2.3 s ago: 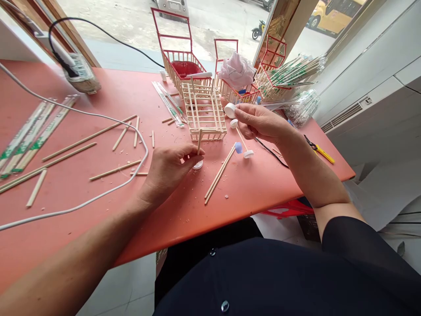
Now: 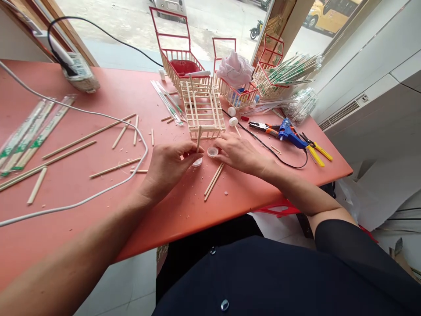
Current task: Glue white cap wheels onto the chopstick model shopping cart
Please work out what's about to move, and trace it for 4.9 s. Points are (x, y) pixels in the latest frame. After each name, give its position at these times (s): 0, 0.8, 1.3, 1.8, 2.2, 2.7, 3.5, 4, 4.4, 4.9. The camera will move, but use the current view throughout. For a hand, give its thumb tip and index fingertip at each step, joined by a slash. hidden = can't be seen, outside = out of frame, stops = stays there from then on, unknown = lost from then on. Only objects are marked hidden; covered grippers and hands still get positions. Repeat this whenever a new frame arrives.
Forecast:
chopstick axle with one white cap wheel: (198, 148) (194, 146) (195, 149) (213, 165) (256, 155) (264, 155) (225, 117) (202, 114) (176, 102) (169, 119)
white bottle cap: (212, 152) (212, 152) (212, 152) (212, 152) (212, 152) (212, 152) (204, 160) stops
blue hot glue gun: (287, 132) (287, 132) (287, 132) (287, 132) (287, 132) (287, 132) (287, 132) (287, 132) (287, 133) (305, 122)
left hand: (200, 153)/(203, 156) (196, 151)/(199, 151) (204, 152)/(202, 149) (229, 173)/(216, 177) (204, 157)/(202, 148) (208, 156)/(206, 148) (215, 150)/(211, 150) (219, 151)/(208, 140) (208, 139)/(203, 140) (201, 132)/(201, 135)
right hand: (214, 153)/(216, 153) (259, 119)/(251, 121) (240, 137)/(228, 131) (215, 157)/(201, 155) (255, 144)/(248, 143) (261, 147)/(252, 147) (212, 136)/(216, 148) (212, 130)/(212, 132) (285, 142)/(285, 133) (296, 129)/(299, 126)

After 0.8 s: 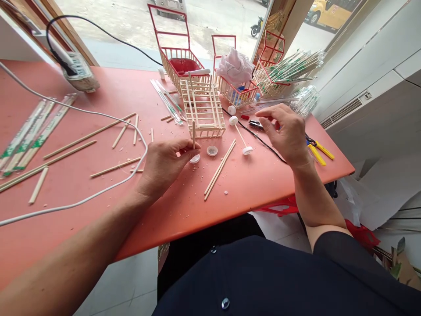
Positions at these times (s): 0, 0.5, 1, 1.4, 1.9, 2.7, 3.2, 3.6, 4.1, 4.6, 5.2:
chopstick axle with one white cap wheel: (194, 145) (194, 148) (212, 165) (256, 154) (264, 154) (225, 115) (201, 113) (174, 101) (168, 118) (171, 118) (176, 123)
white bottle cap: (212, 150) (212, 150) (212, 150) (212, 150) (212, 150) (204, 159) stops
blue hot glue gun: (289, 131) (289, 131) (289, 131) (289, 131) (289, 131) (289, 131) (289, 131) (287, 131) (305, 120) (257, 143) (247, 149)
left hand: (196, 150)/(199, 151) (204, 152)/(202, 148) (228, 172)/(215, 176) (204, 157)/(202, 147) (208, 155)/(207, 147) (215, 149)/(211, 149) (218, 150)/(208, 139) (207, 138)/(203, 139) (201, 131)/(200, 134) (199, 117)/(186, 130) (199, 118)/(188, 134)
right hand: (259, 118)/(251, 120) (240, 136)/(228, 130) (215, 157)/(201, 154) (256, 143)/(248, 142) (261, 146)/(252, 146) (212, 135)/(215, 147) (212, 129)/(211, 131) (286, 141)/(286, 132) (297, 128)/(300, 124) (245, 160)/(243, 158) (237, 169)/(243, 164)

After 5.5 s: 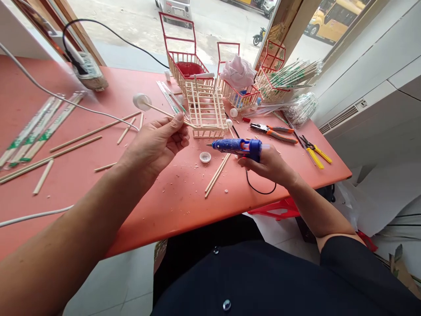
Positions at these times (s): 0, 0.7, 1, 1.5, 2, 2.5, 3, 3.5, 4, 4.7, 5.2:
chopstick axle with one white cap wheel: (161, 111) (163, 111) (172, 119) (179, 121) stops
blue hot glue gun: (239, 147) (229, 149) (246, 147) (245, 144) (245, 144) (245, 144) (245, 146) stops
left hand: (185, 115)/(183, 123) (192, 114)/(184, 127) (194, 117)/(187, 130) (199, 120)/(190, 129) (202, 117)/(190, 129) (200, 118)/(191, 130) (203, 116)/(191, 131) (203, 117)/(191, 130) (194, 124)/(192, 130) stops
right hand: (232, 158)/(230, 158) (223, 159)/(238, 166) (235, 160)/(244, 164) (232, 158)/(245, 163) (233, 158)/(248, 162) (233, 157)/(248, 162) (230, 159)/(247, 164) (233, 158)/(251, 164) (235, 160)/(255, 164) (231, 161)/(251, 164) (234, 162)/(255, 167)

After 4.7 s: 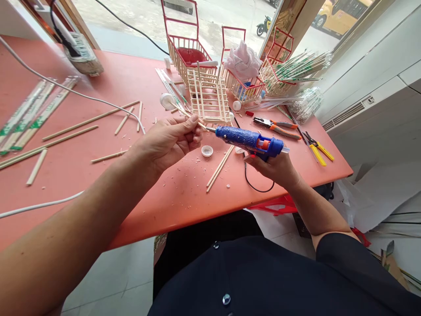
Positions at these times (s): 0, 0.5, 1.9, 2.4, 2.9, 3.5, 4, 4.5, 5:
chopstick axle with one white cap wheel: (182, 112) (184, 113) (181, 112) (181, 111) (180, 110) (178, 104) (182, 108) (184, 106) (200, 101)
blue hot glue gun: (250, 140) (251, 142) (242, 152) (248, 148) (251, 145) (284, 120) (292, 128) stops
left hand: (198, 117)/(196, 124) (199, 115)/(195, 123) (203, 110)/(195, 122) (207, 108)/(196, 124) (206, 110)/(195, 123) (200, 110)/(191, 117) (197, 117)/(195, 123) (209, 117)/(200, 128) (219, 136)/(209, 146)
right hand: (235, 155)/(255, 159) (239, 157)/(259, 162) (233, 167)/(245, 163) (234, 162)/(248, 160) (237, 161)/(249, 159) (276, 130)/(285, 123) (287, 137)/(290, 129) (291, 141)/(294, 126) (232, 126)/(229, 126)

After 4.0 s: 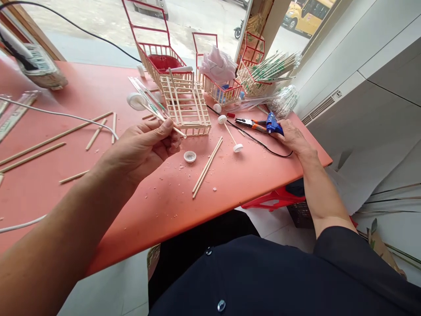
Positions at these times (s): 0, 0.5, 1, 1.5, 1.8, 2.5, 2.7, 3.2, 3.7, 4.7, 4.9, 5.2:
chopstick axle with one white cap wheel: (155, 115) (156, 113) (173, 107) (190, 112) (201, 123) (200, 126) (199, 127) (198, 129) (197, 131) stops
left hand: (174, 123)/(171, 129) (185, 121)/(177, 133) (198, 139)/(189, 151) (194, 138)/(193, 148) (189, 158)/(189, 150) (191, 160)/(191, 160) stops
right hand: (270, 134)/(272, 126) (274, 137)/(275, 123) (207, 129)/(208, 129) (171, 129)/(191, 134) (182, 131)/(193, 134) (184, 137)/(194, 140) (183, 138)/(194, 140) (187, 138)/(194, 140) (187, 139)/(194, 144) stops

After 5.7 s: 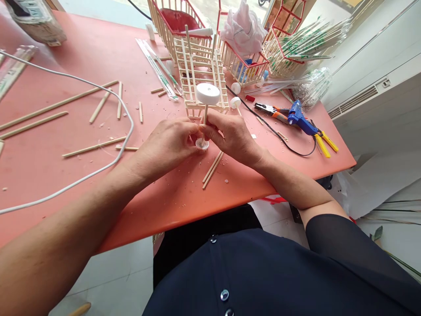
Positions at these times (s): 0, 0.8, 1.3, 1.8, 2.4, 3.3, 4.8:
left hand: (204, 146)/(201, 148) (201, 146)/(205, 146) (201, 146)/(201, 147) (201, 146)/(202, 146) (200, 147)/(202, 146) (193, 138)/(191, 128) (181, 138)/(183, 133)

